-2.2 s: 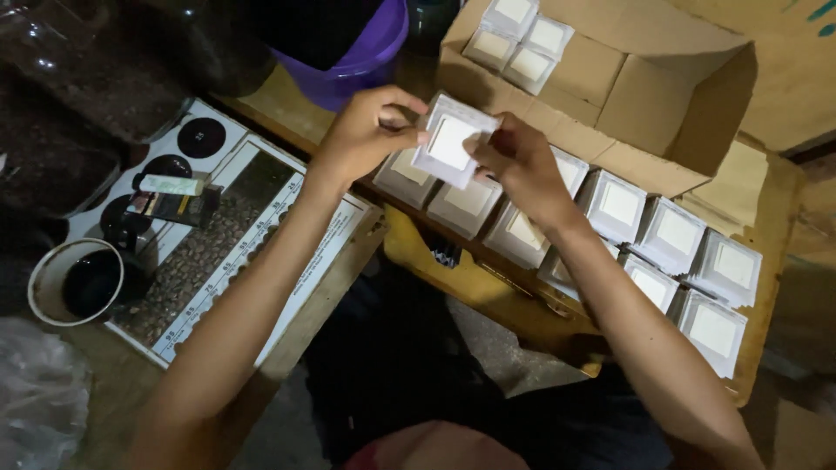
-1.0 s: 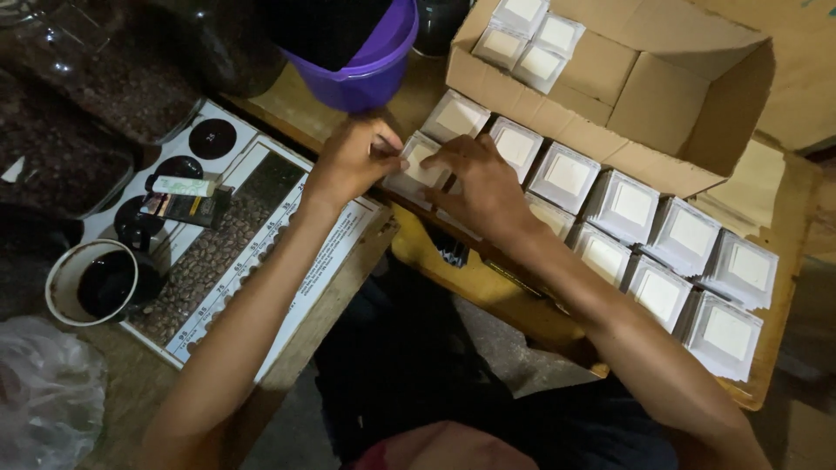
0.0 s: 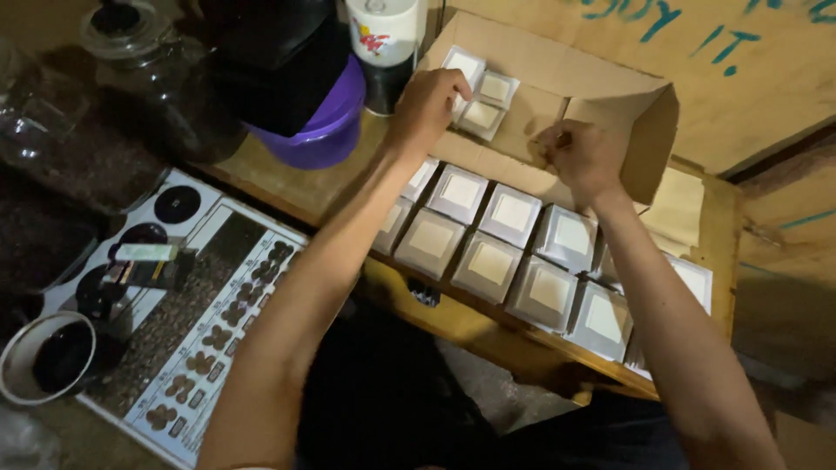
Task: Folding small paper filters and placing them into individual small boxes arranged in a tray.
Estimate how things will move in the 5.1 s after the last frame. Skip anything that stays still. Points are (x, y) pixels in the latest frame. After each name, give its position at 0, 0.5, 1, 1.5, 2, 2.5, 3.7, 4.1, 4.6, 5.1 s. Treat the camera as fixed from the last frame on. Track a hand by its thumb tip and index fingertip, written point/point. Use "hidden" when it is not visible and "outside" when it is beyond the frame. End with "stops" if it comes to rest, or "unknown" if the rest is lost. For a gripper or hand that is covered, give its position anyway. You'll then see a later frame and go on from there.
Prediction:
white paper filter: (495, 89) (495, 89) (495, 89) (495, 89) (495, 89) (493, 84) (519, 55) (539, 100) (532, 110) (547, 107)
left hand: (440, 98)/(468, 101) (458, 118)/(449, 106) (456, 110)/(458, 97) (448, 108)/(458, 95) (446, 109)/(454, 100) (445, 110)/(453, 100) (456, 84)/(465, 74) (552, 73)/(542, 64) (538, 71)/(532, 72) (536, 116)/(554, 79)
right hand: (557, 153)/(541, 143) (543, 160)/(546, 153) (549, 159)/(559, 136) (528, 144)/(530, 133) (507, 102)/(502, 85) (514, 106)/(507, 98) (556, 24)/(556, 32) (577, 72)/(571, 72) (551, 107)/(556, 92) (571, 87)/(565, 88)

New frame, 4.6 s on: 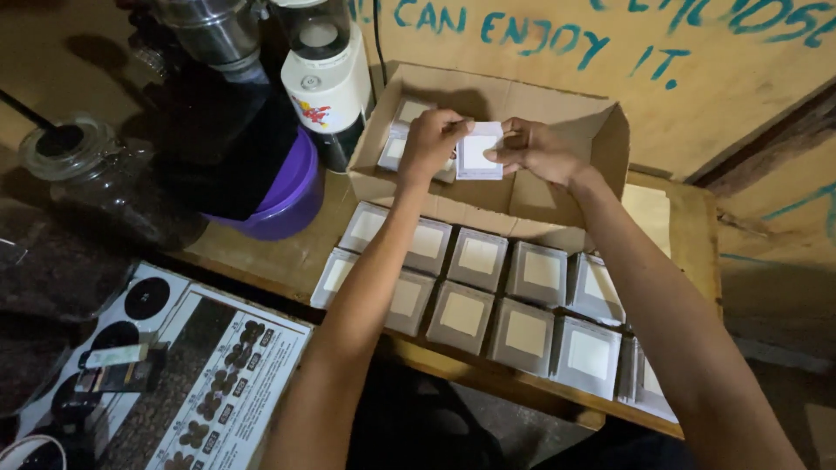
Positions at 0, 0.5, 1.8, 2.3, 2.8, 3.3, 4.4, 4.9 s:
white paper filter: (479, 151) (494, 146) (485, 157) (483, 155) (476, 145) (477, 123) (482, 130) (476, 142)
left hand: (471, 122)/(467, 122) (477, 163)/(488, 127) (480, 129)/(482, 128) (481, 135)/(479, 132) (468, 117)/(467, 120) (472, 145)/(462, 100) (483, 138)/(469, 137) (475, 144)/(465, 144)
right hand: (486, 158)/(492, 140) (505, 132)/(503, 130) (477, 141)/(484, 137) (480, 130)/(487, 132) (475, 141)/(478, 144) (479, 155)/(475, 146) (482, 137)/(494, 140) (485, 124)/(487, 146)

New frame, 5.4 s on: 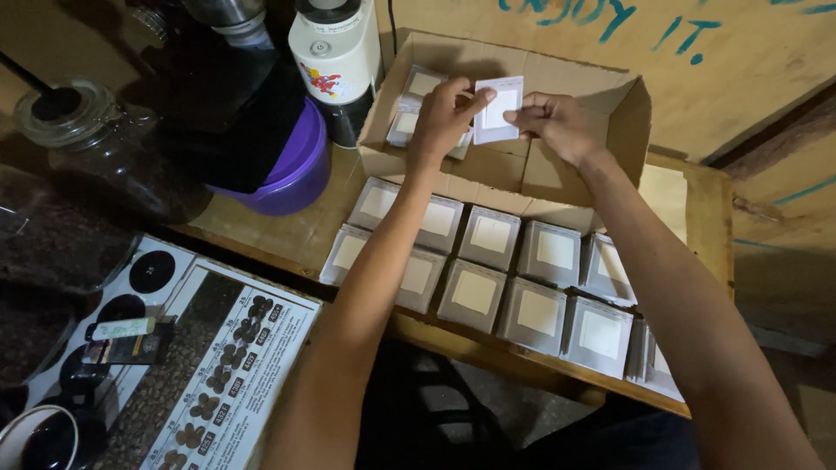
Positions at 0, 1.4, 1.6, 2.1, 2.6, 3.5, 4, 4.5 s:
white paper filter: (498, 110) (494, 99) (496, 100) (500, 108) (504, 117) (527, 79) (521, 91) (441, 194)
left hand: (493, 93)/(476, 107) (485, 104)/(477, 114) (490, 107)/(473, 109) (499, 117)/(488, 114) (493, 123)/(492, 110) (483, 65)/(476, 58) (430, 139)/(431, 135) (409, 201)/(410, 209)
right hand: (506, 120)/(504, 117) (514, 100)/(517, 93) (516, 102)/(520, 107) (510, 100)/(524, 117) (513, 101)/(518, 91) (534, 98)/(568, 60) (526, 111)/(531, 96) (450, 229)/(442, 210)

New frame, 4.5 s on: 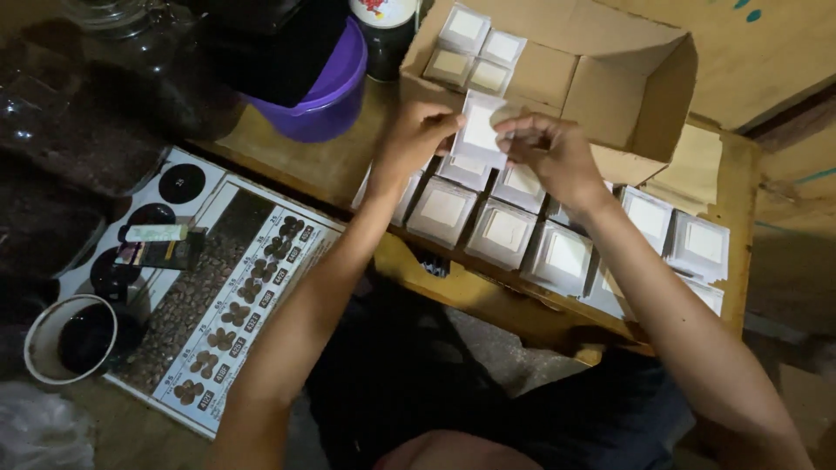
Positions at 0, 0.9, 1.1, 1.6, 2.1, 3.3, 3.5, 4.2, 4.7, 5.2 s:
white paper filter: (483, 128) (472, 154) stops
white paper filter: (503, 48) (503, 48) (503, 48) (503, 48) (503, 48) (503, 39) (503, 35) (557, 34) (574, 60) (575, 76)
left hand: (467, 117)/(464, 127) (448, 140)/(449, 133) (452, 146)/(455, 141) (441, 108)/(443, 100) (481, 37)/(477, 38) (475, 55)/(481, 38) (478, 52)/(482, 38) (492, 31)/(494, 31) (562, 58)/(554, 30) (563, 54)/(548, 54)
right hand: (506, 148)/(500, 127) (484, 173)/(483, 153) (482, 176)/(487, 155) (558, 105)/(543, 91) (580, 34)/(614, 76) (519, 43)/(523, 35) (519, 35)/(518, 38) (574, 20)/(568, 23) (599, 38)/(607, 30) (590, 37)/(587, 52)

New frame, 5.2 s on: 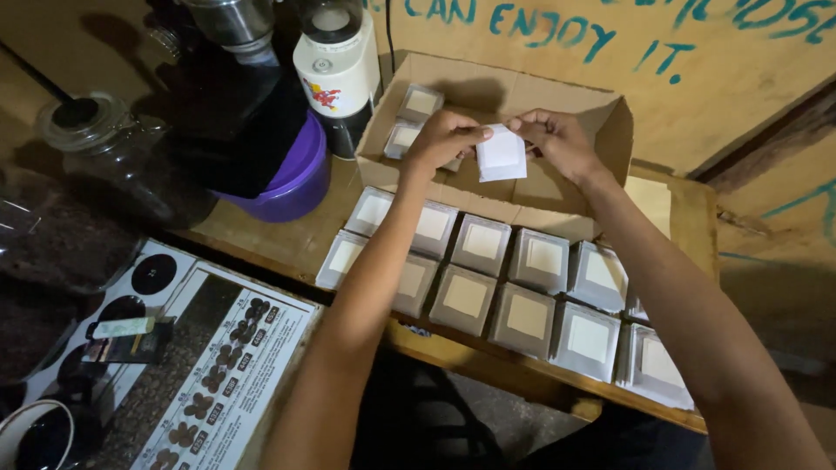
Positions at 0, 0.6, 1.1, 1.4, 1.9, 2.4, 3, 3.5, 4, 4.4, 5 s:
white paper filter: (502, 153) (501, 157) (505, 135) (505, 133) (494, 127) (491, 137) (492, 146) (497, 136) (492, 152) (494, 146) (494, 153)
left hand: (491, 132)/(482, 131) (494, 134)/(486, 136) (496, 155)/(488, 145) (491, 133)/(483, 126) (479, 125)/(475, 124) (482, 132)/(478, 142) (483, 136)/(491, 143) (487, 145)/(487, 126) (496, 166)/(492, 143) (497, 152)/(493, 133) (492, 144)/(488, 136)
right hand: (508, 119)/(511, 130) (513, 126)/(516, 142) (507, 129)/(514, 145) (506, 143)/(504, 123) (502, 152)/(508, 139) (498, 183)/(493, 119) (498, 155)/(495, 142) (503, 157)/(525, 101) (506, 144)/(518, 112) (506, 146)/(507, 143) (515, 137)/(512, 142)

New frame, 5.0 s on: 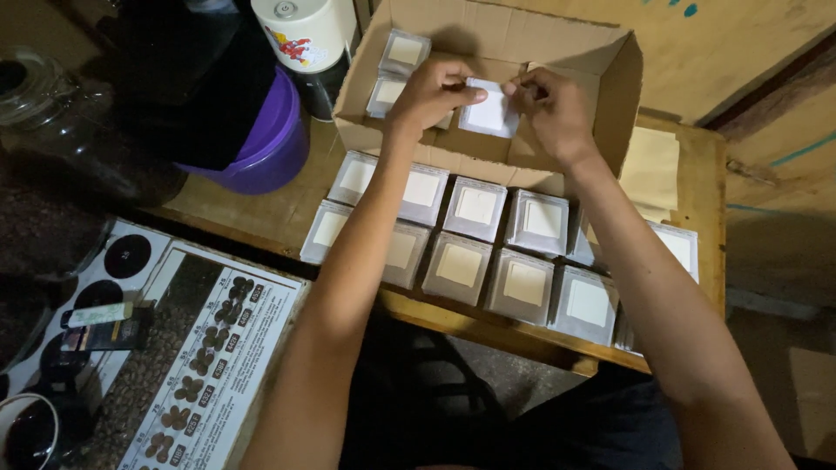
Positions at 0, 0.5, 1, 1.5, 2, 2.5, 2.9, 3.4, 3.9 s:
white paper filter: (489, 108) (486, 110) (486, 98) (490, 109) (495, 104) (491, 109) (496, 102) (504, 97) (512, 69)
left hand: (485, 98)/(482, 89) (484, 91)/(480, 88) (480, 72)/(479, 67) (486, 90)/(483, 86) (480, 91)/(473, 80) (483, 96)/(479, 93) (472, 72)/(464, 79) (468, 69)/(462, 51) (428, 98)/(435, 92)
right hand: (512, 88)/(509, 94) (514, 80)/(511, 109) (492, 98)/(522, 129) (487, 105)/(502, 90) (489, 116)/(489, 106) (491, 119)/(493, 115) (502, 98)/(512, 116) (506, 106)/(534, 111) (524, 78)/(543, 98)

